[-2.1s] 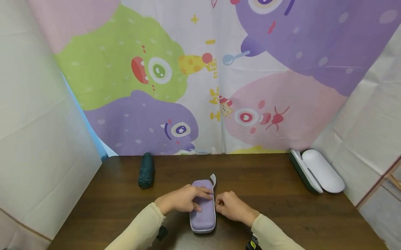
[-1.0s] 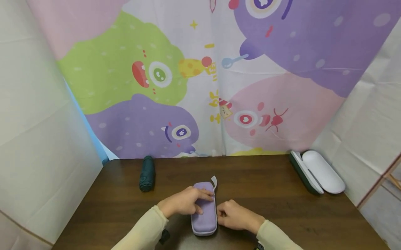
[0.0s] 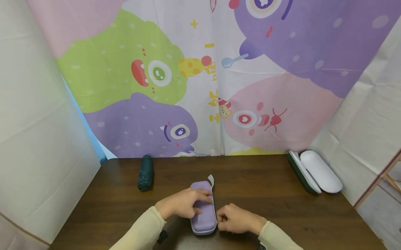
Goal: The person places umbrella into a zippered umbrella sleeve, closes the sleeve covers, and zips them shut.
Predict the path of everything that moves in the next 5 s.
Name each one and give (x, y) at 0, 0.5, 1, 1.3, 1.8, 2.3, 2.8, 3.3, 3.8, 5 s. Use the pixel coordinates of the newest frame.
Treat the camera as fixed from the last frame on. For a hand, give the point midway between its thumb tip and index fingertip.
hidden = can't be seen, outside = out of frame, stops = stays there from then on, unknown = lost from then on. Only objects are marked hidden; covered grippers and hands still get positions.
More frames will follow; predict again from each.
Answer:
left hand: (205, 203) (203, 204) (200, 204) (200, 206) (203, 207) (205, 214) (205, 214) (204, 213) (204, 213) (207, 210)
right hand: (219, 221) (220, 209) (216, 201) (212, 199) (210, 198) (210, 199) (210, 200) (212, 199) (215, 201) (223, 203)

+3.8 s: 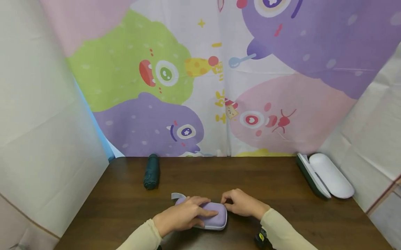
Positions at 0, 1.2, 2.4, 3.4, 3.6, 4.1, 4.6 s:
right hand: (220, 202) (228, 204) (230, 207) (229, 211) (230, 212) (230, 215) (226, 219)

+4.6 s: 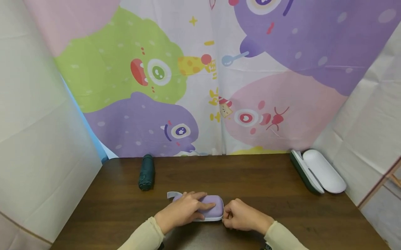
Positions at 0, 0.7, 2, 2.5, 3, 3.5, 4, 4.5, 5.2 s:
lavender zippered umbrella case: (198, 208) (198, 208) (201, 218) (201, 218) (205, 218) stops
left hand: (208, 207) (209, 205) (205, 209) (205, 215) (209, 217) stops
right hand: (222, 218) (220, 211) (214, 192) (211, 190) (208, 187) (208, 188) (210, 189) (211, 191) (213, 198)

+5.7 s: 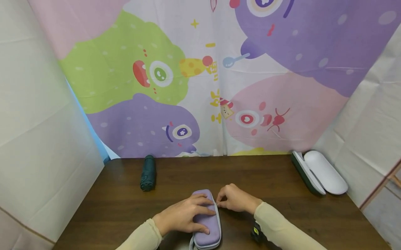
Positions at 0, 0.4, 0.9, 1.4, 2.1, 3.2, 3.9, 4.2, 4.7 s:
right hand: (215, 201) (216, 204) (216, 207) (216, 209) (217, 212) (221, 217) (221, 218) (222, 220) (223, 223)

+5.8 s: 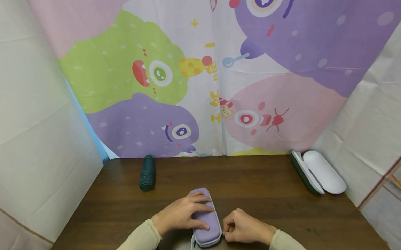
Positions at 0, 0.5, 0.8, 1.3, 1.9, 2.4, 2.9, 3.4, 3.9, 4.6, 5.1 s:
right hand: (224, 231) (224, 232) (229, 221) (230, 203) (223, 194) (221, 192) (222, 192) (222, 191) (226, 193) (231, 197) (233, 201)

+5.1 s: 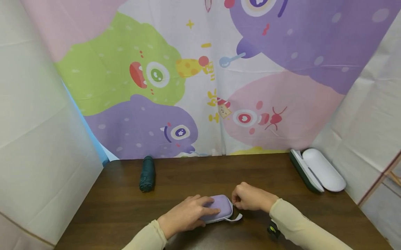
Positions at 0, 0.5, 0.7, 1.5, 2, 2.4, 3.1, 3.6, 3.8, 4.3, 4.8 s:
right hand: (232, 200) (233, 204) (234, 206) (233, 209) (232, 211) (231, 213) (228, 217) stops

